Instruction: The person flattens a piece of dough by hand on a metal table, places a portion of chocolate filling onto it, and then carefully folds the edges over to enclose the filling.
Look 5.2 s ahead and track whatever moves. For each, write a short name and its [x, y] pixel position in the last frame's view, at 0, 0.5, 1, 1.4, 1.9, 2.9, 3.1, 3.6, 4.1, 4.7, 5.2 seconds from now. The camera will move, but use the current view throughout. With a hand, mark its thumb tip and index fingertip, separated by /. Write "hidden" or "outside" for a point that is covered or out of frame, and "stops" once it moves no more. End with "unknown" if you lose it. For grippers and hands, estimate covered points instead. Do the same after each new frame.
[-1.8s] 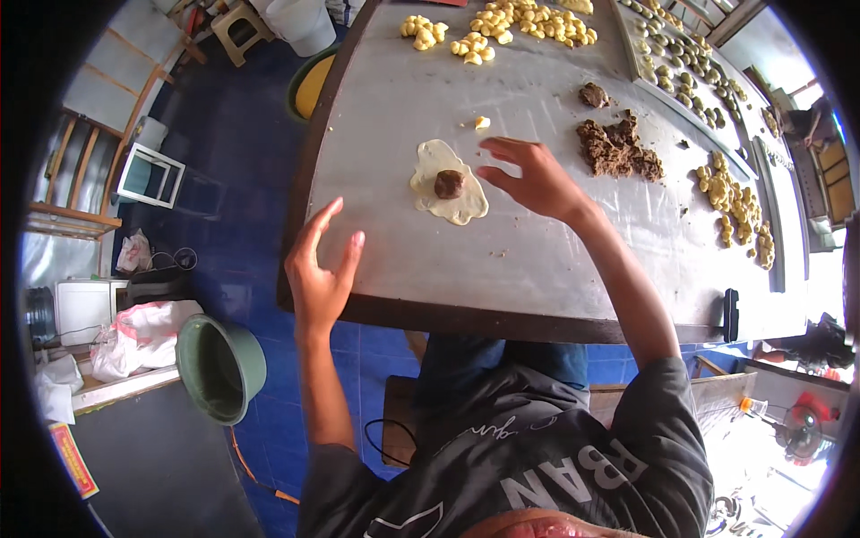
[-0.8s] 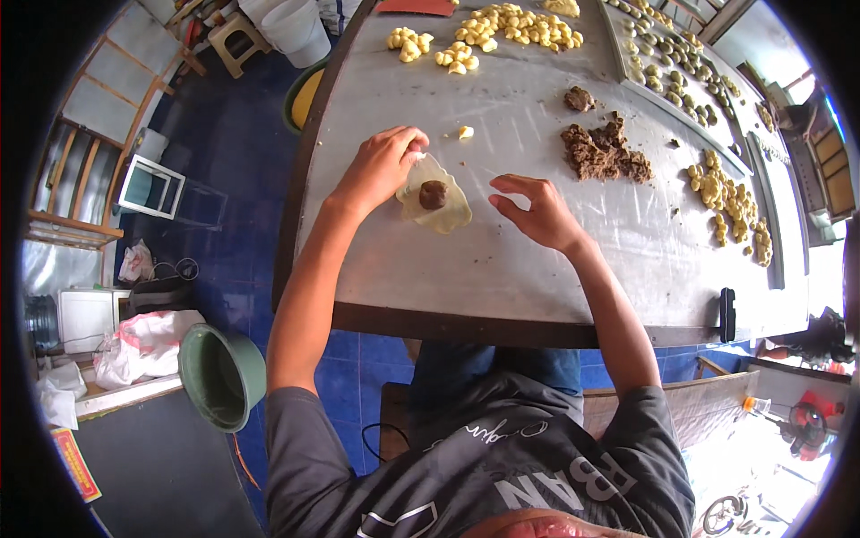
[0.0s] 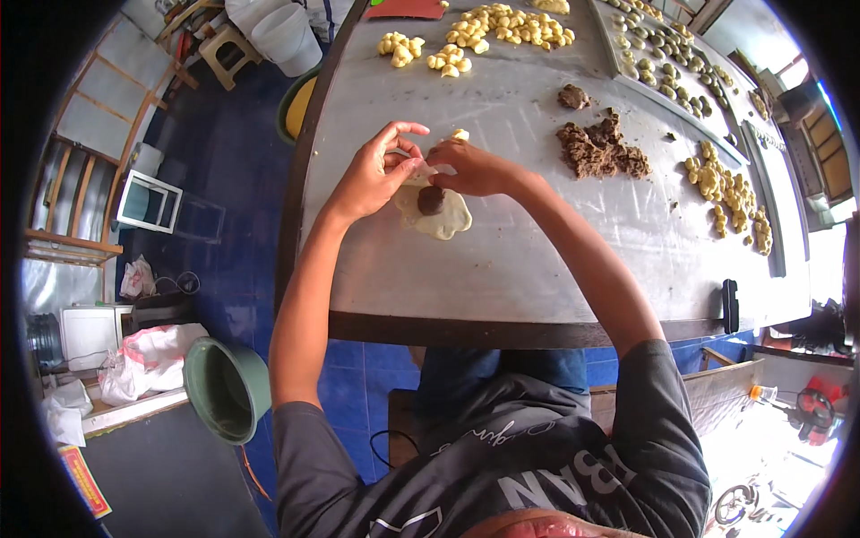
dough wrapper with chocolate filling: [431, 202] [435, 217] [435, 213] [441, 212] [457, 235] [481, 209] [473, 198] [472, 193] [464, 185] [486, 185] [476, 186]
left hand: [420, 162]/[424, 137] [443, 220]/[454, 180] [433, 210]/[423, 172] [441, 213]/[431, 189] [457, 248]/[457, 221] [470, 196]/[476, 190] [469, 191]/[475, 181] [449, 175]/[465, 171] [464, 183]/[462, 166] [474, 202]/[485, 163] [468, 200]/[480, 163]
right hand: [432, 180]/[426, 162] [449, 221]/[441, 198] [476, 233]/[472, 186] [484, 225]/[480, 186] [476, 251]/[465, 203] [495, 204]/[492, 200] [481, 214]/[483, 205] [469, 234]/[481, 166] [474, 205]/[466, 202] [488, 187]/[457, 181] [482, 195]/[457, 194]

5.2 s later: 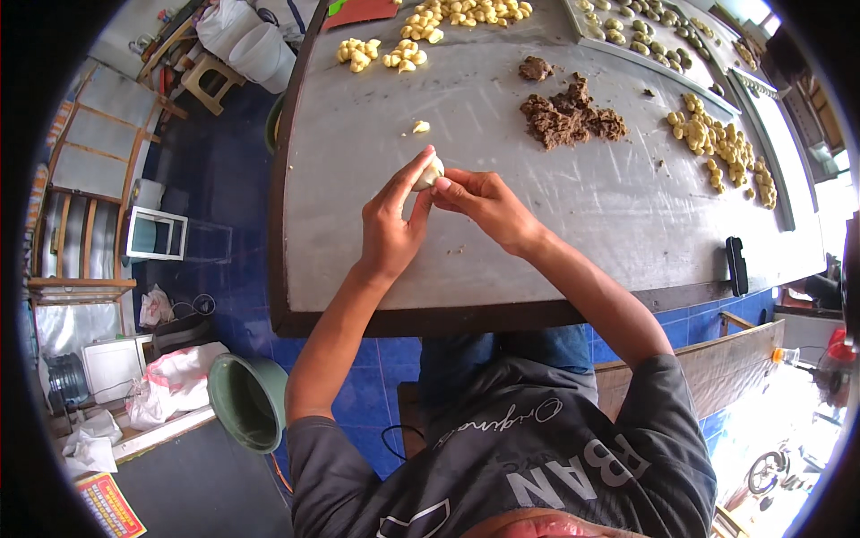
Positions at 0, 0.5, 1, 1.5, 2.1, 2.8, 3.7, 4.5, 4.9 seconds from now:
dough wrapper with chocolate filling: [429, 172] [434, 178] [426, 174] [427, 182] [435, 186] [435, 183] [446, 190] stops
left hand: [430, 188]/[432, 149] [432, 191]/[439, 152] [430, 189]/[430, 150] [417, 172]/[428, 157] [403, 164]/[440, 161] [413, 173]/[443, 163] [432, 196]/[452, 167] [430, 196]/[451, 170] [422, 188]/[448, 168]
right hand: [439, 181]/[420, 183] [442, 171]/[425, 185] [441, 179]/[424, 183] [446, 164]/[448, 175] [445, 218]/[442, 141] [449, 206]/[435, 190] [443, 193]/[441, 157] [450, 195]/[439, 181] [450, 197]/[442, 182]

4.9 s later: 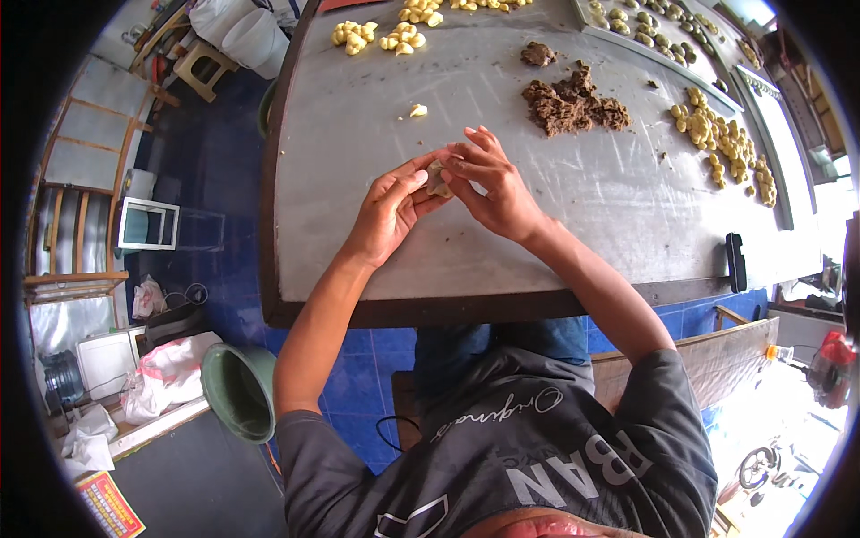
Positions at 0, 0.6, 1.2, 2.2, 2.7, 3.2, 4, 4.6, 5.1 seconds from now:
left hand: [420, 173]/[446, 153] [421, 164]/[442, 156] [419, 163]/[435, 152] [415, 162]/[447, 160] [433, 176]/[455, 165] [428, 174]/[453, 167] [425, 168]/[443, 161] [435, 177]/[448, 158] [446, 189]/[444, 149]
right hand: [448, 183]/[440, 167] [437, 182]/[447, 133] [435, 210]/[431, 151] [445, 191]/[450, 130] [446, 180]/[450, 130] [450, 180]/[442, 153] [440, 205]/[441, 154] [457, 175]/[457, 125] [443, 213]/[429, 168]

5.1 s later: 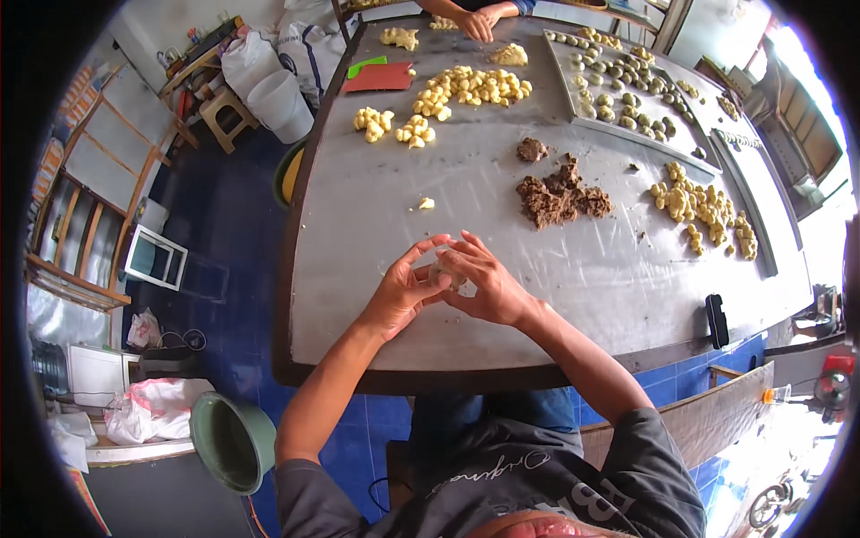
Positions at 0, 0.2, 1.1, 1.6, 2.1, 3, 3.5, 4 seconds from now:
left hand: [446, 279]/[446, 241] [450, 280]/[448, 242] [444, 274]/[453, 257] [429, 254]/[452, 255] [452, 285]/[458, 260] [457, 294]/[467, 280] [454, 288]/[463, 271] [442, 284]/[451, 270]
right hand: [443, 298]/[433, 259] [439, 298]/[428, 253] [444, 289]/[432, 255] [439, 288]/[432, 248] [442, 306]/[431, 255] [441, 306]/[435, 268] [442, 308]/[433, 256] [431, 312]/[431, 284]

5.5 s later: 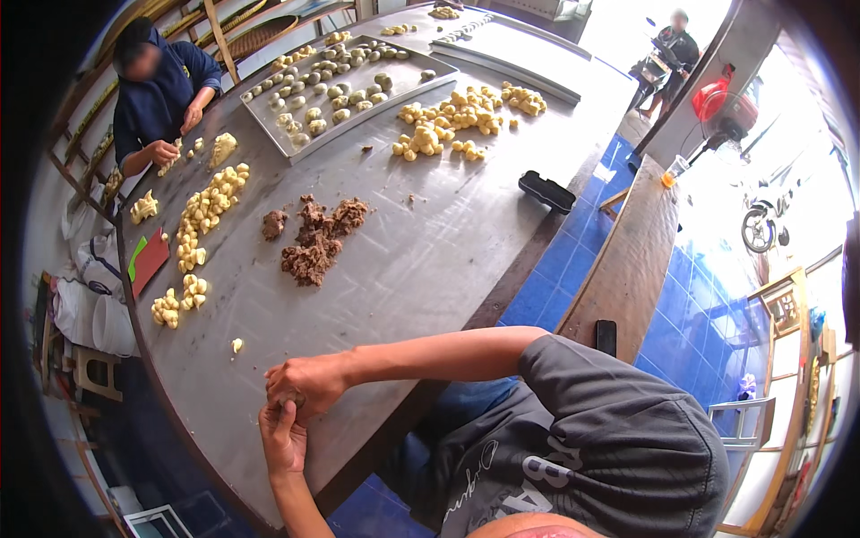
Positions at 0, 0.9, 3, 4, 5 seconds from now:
dough wrapper with chocolate filling: [286, 401] [286, 403] [415, 82] hidden hidden
left hand: [286, 404]/[289, 385] [285, 407]/[285, 387] [198, 432]/[211, 391] [216, 361]/[202, 346] [190, 314]/[179, 300]
right hand: [300, 424]/[284, 412] [300, 424]/[258, 403] [403, 87]/[407, 86] [345, 245]/[325, 217] [331, 275]/[320, 269]

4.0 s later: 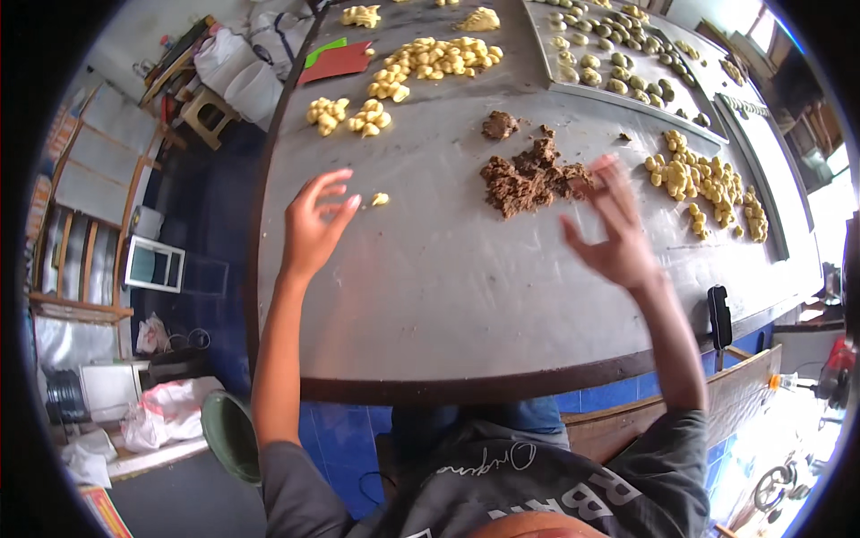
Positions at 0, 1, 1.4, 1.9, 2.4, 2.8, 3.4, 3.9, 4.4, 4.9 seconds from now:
small pale yellow dough piece: hidden hidden [351, 128] [343, 182] [354, 245] [366, 299] [378, 300] [368, 273] stops
left hand: [353, 199]/[348, 175] [353, 134]/[350, 115] [358, 136]/[355, 125] [347, 182]/[350, 167] [374, 282]/[378, 265] [377, 308]/[367, 286] [431, 247]/[395, 182] [394, 198]/[351, 149] [398, 208]/[357, 159] [416, 201]/[385, 148]
right hand: [571, 213]/[579, 176] [531, 222]/[527, 210] [533, 222]/[529, 208] [610, 194]/[673, 174] [479, 282]/[476, 247] [498, 259]/[499, 223] [509, 242]/[523, 201] [513, 233]/[529, 195] stops

